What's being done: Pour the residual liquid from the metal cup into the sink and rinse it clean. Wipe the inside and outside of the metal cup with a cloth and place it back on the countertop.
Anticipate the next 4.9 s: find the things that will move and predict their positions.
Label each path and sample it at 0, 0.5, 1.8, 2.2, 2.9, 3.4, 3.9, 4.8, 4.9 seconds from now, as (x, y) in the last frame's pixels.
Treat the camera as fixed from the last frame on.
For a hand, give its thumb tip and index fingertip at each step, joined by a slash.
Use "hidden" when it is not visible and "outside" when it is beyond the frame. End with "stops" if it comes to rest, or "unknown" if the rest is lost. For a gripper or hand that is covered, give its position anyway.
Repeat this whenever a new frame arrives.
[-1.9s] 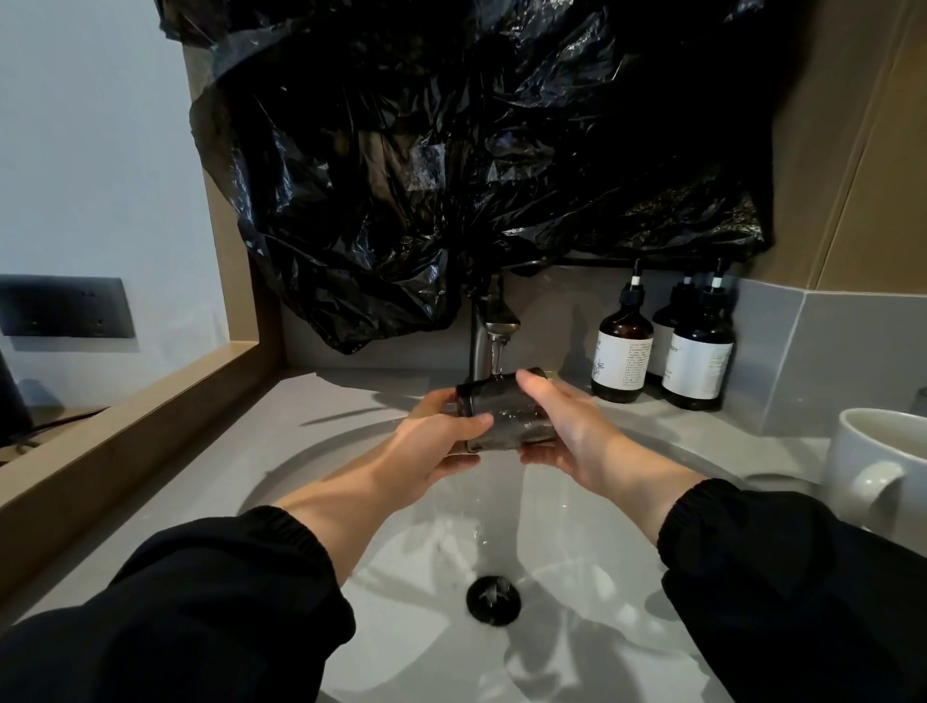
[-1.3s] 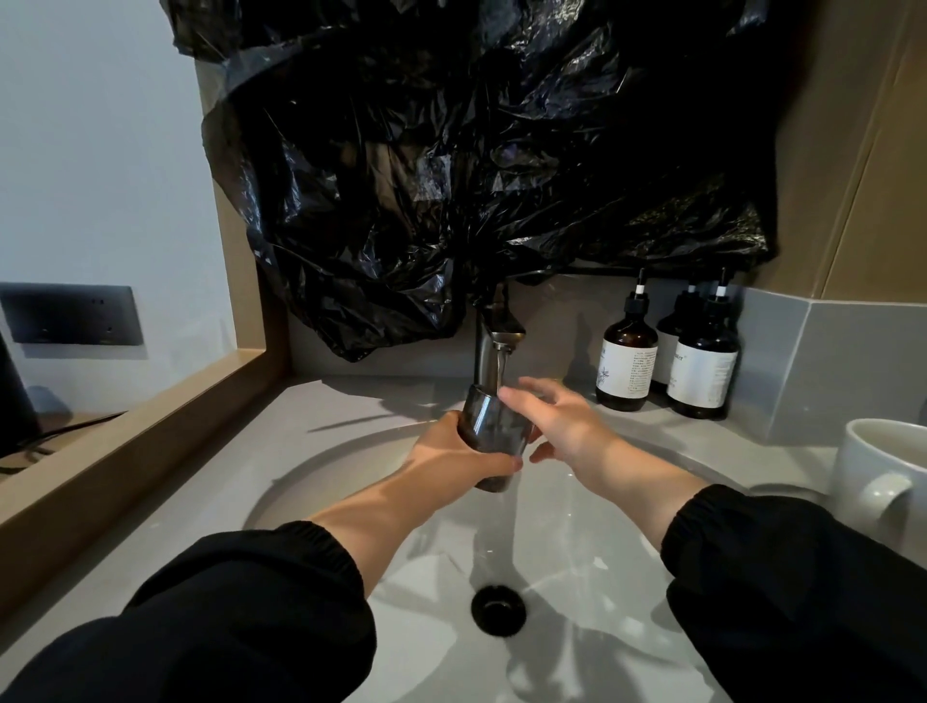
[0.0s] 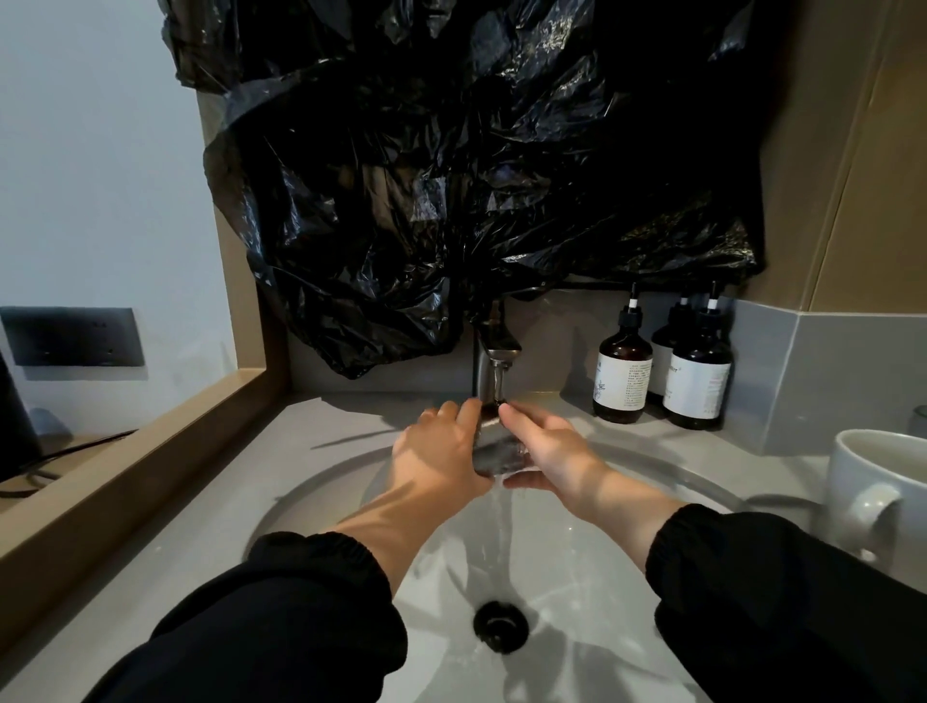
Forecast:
smoky metallic cup: (497, 446) (488, 475) (692, 425) (847, 494) (822, 505) (688, 480) (522, 464) (514, 489) (522, 496)
dark brown cloth: hidden hidden hidden outside outside outside (593, 465) (567, 477) (570, 468)
left hand: (494, 461)/(476, 398) (436, 481)/(486, 426) (755, 469)/(671, 421) outside/(815, 459) (893, 585)/(793, 473) (749, 492)/(667, 436) (540, 429)/(539, 451) (505, 415)/(534, 464) (512, 418)/(534, 465)
right hand: (497, 403)/(494, 407) (524, 304)/(524, 261) (799, 336)/(766, 284) outside outside outside (563, 435)/(567, 407) (552, 482)/(530, 447) (559, 472)/(540, 436)

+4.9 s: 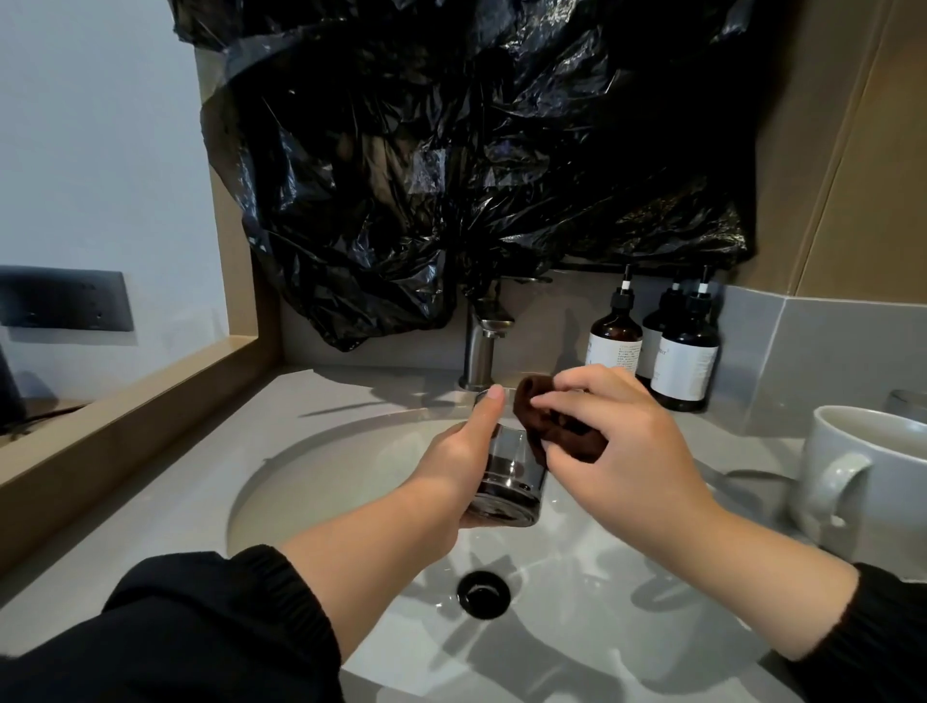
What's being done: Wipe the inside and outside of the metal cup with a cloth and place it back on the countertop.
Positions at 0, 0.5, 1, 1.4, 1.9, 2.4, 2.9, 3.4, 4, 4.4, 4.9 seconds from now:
smoky metallic cup: (510, 461) (505, 465) (507, 466) (514, 469) (530, 459) (521, 472) (505, 473) (507, 457) (513, 446) (520, 484) (539, 493)
dark brown cloth: (558, 428) (544, 477) (556, 457) (573, 467) (629, 466) (605, 482) (547, 491) (582, 462) (630, 472) (651, 524) (668, 539)
left hand: (503, 384)/(522, 433) (519, 386)/(520, 436) (510, 392)/(520, 445) (515, 392)/(532, 450) (523, 384)/(551, 448) (533, 406)/(541, 457) (521, 396)/(540, 446) (511, 384)/(544, 440) (508, 379)/(545, 421) (541, 412)/(569, 466) (574, 464)/(547, 438)
right hand: (547, 434)/(529, 400) (535, 482)/(513, 452) (546, 454)/(524, 426) (555, 456)/(529, 427) (593, 416)/(573, 390) (574, 424)/(566, 387) (535, 486)/(512, 453) (556, 447)/(540, 413) (600, 408)/(583, 364) (566, 466)/(561, 461) (571, 474)/(582, 475)

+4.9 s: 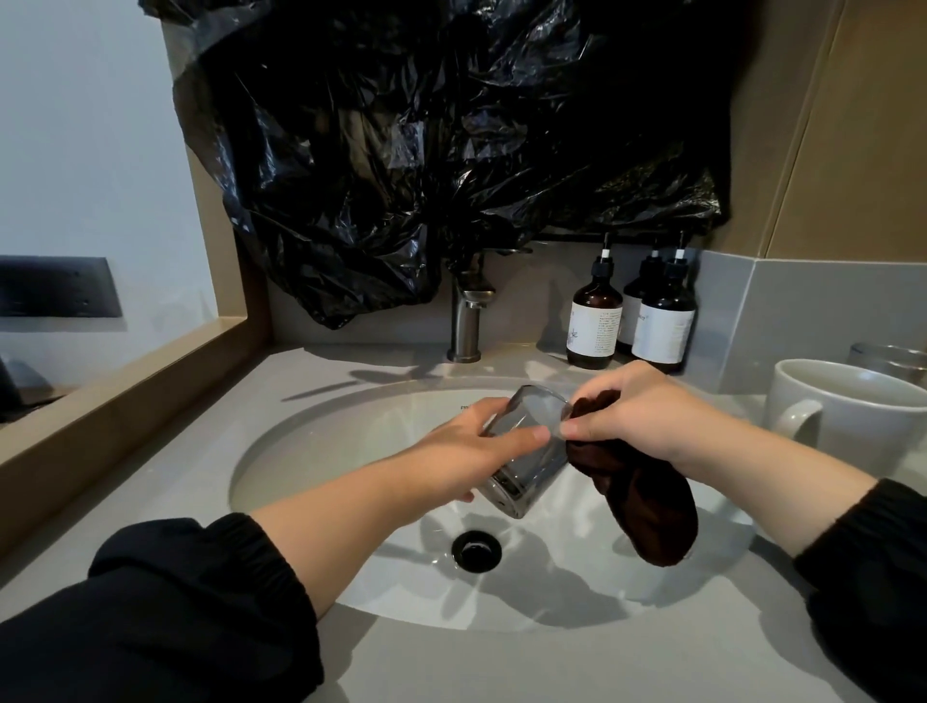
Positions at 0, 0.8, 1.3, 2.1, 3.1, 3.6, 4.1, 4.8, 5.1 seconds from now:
smoky metallic cup: (521, 451) (499, 428) (504, 420) (498, 418) (492, 420) (511, 444) (495, 432) (497, 430) (496, 425)
dark brown cloth: (637, 484) (559, 420) (563, 404) (569, 415) (595, 506) (604, 520) (579, 439) (557, 415) (542, 405)
left hand: (552, 422)/(530, 401) (507, 378)/(522, 418) (500, 370)/(519, 411) (495, 367)/(520, 410) (486, 368)/(525, 424) (532, 393)/(527, 398) (498, 376)/(496, 412) (494, 373)/(510, 413) (469, 360)/(497, 404)
right hand: (550, 432)/(561, 432) (530, 412)/(519, 386) (533, 393)/(529, 345) (539, 403)/(530, 387) (522, 427)/(522, 428) (523, 439)/(523, 440) (549, 367)/(574, 337) (539, 395)/(525, 368) (521, 389)/(513, 365)

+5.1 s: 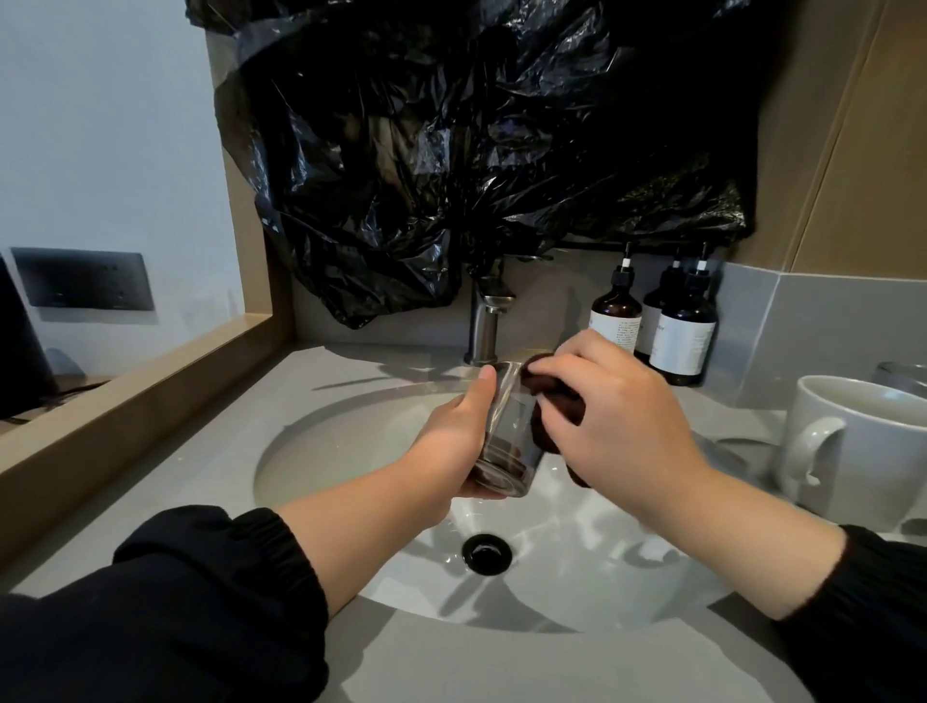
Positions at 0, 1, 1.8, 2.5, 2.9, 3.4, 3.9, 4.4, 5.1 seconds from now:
smoky metallic cup: (511, 429) (509, 420) (516, 450) (494, 433) (499, 434) (503, 426) (481, 416) (463, 402) (493, 400)
dark brown cloth: (559, 412) (616, 466) (611, 496) (544, 469) (539, 456) (585, 438) (540, 485) (553, 482) (558, 544)
left hand: (488, 365)/(513, 408) (484, 361)/(537, 424) (545, 389)/(541, 419) (499, 364)/(529, 415) (494, 360)/(534, 414) (519, 374)/(534, 427) (479, 351)/(520, 406) (443, 337)/(490, 374) (485, 353)/(491, 377)
right hand: (539, 394)/(532, 371) (573, 394)/(561, 365) (546, 420)/(545, 422) (512, 465)/(508, 451) (509, 448)/(496, 435) (553, 406)/(547, 393) (508, 471)/(504, 461) (522, 469)/(520, 465) (492, 438)/(493, 447)

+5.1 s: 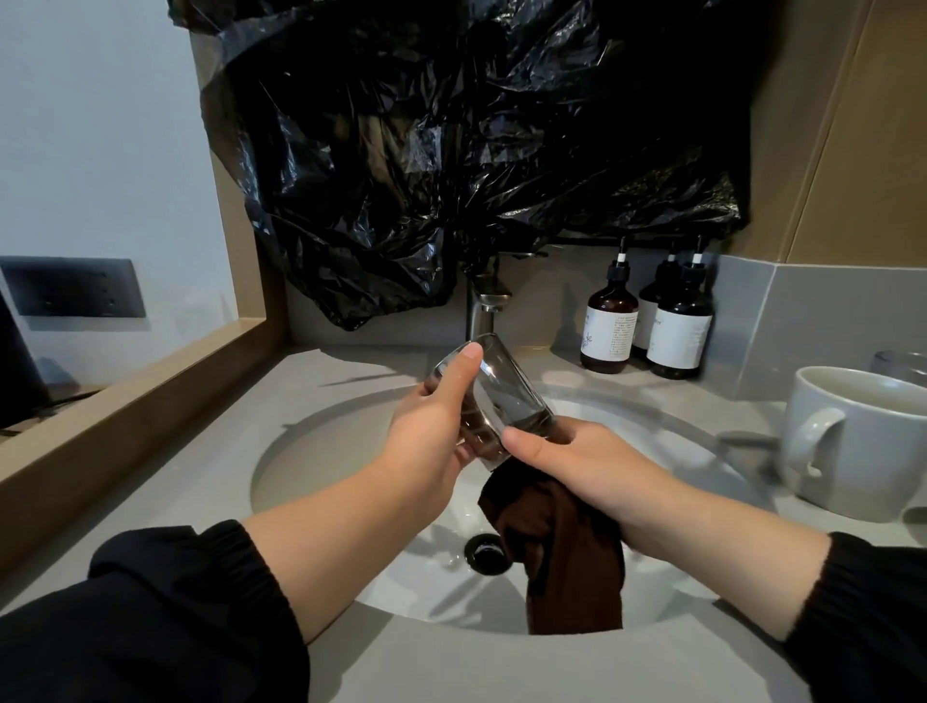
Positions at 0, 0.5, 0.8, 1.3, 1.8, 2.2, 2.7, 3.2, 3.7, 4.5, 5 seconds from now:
smoky metallic cup: (491, 400) (525, 442) (513, 461) (515, 435) (511, 433) (528, 449) (533, 456) (510, 457) (536, 445) (493, 416) (474, 387)
dark brown cloth: (561, 544) (637, 541) (628, 549) (622, 456) (579, 472) (603, 465) (607, 470) (588, 441) (621, 500) (582, 419) (611, 497)
left hand: (482, 352)/(488, 376) (490, 506)/(504, 351) (506, 508)/(529, 375) (530, 481)/(507, 396) (532, 476)/(508, 394) (545, 492)/(521, 409) (552, 509)/(536, 439) (524, 506)/(494, 434) (557, 498)/(534, 423) (526, 412)/(521, 424) (488, 365)/(503, 385)
right hand: (491, 439)/(493, 447) (530, 460)/(573, 472) (511, 483)/(559, 479) (582, 366)/(587, 391) (546, 387)/(528, 396) (554, 413)/(557, 385) (557, 419)/(559, 407) (549, 418)/(535, 413) (578, 427)/(561, 432) (552, 388)/(544, 384) (532, 413)/(527, 397)

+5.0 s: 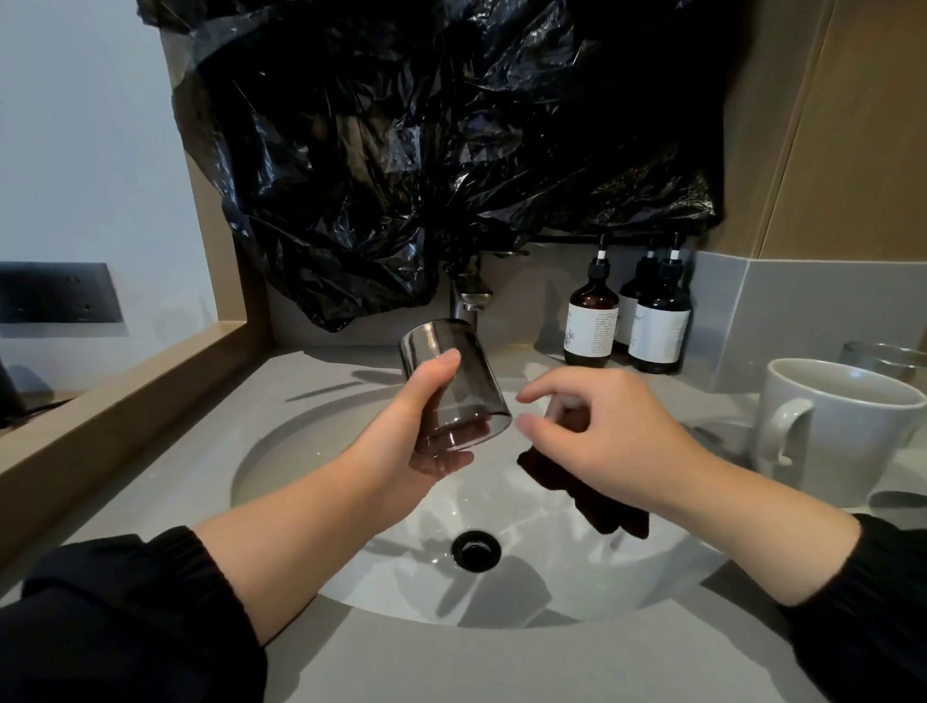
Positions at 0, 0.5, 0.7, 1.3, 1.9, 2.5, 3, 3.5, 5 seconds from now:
smoky metallic cup: (455, 386) (514, 417) (522, 444) (498, 427) (485, 432) (505, 461) (487, 421) (518, 468) (494, 427)
dark brown cloth: (589, 490) (613, 488) (639, 506) (619, 463) (556, 458) (572, 507) (566, 458) (595, 509) (579, 453)
left hand: (467, 363)/(484, 383) (519, 407)/(473, 389) (513, 516)/(490, 350) (507, 496)/(492, 395) (500, 488)/(483, 397) (510, 504)/(509, 411) (509, 477)/(492, 393) (520, 520)/(516, 446) (490, 463)/(492, 365)
right hand: (512, 410)/(507, 395) (556, 392)/(574, 422) (562, 414)/(591, 439) (569, 339)/(577, 391) (537, 431)/(503, 413) (537, 466)/(516, 480) (532, 495)/(491, 388) (544, 484)/(522, 475) (557, 419)/(530, 410)

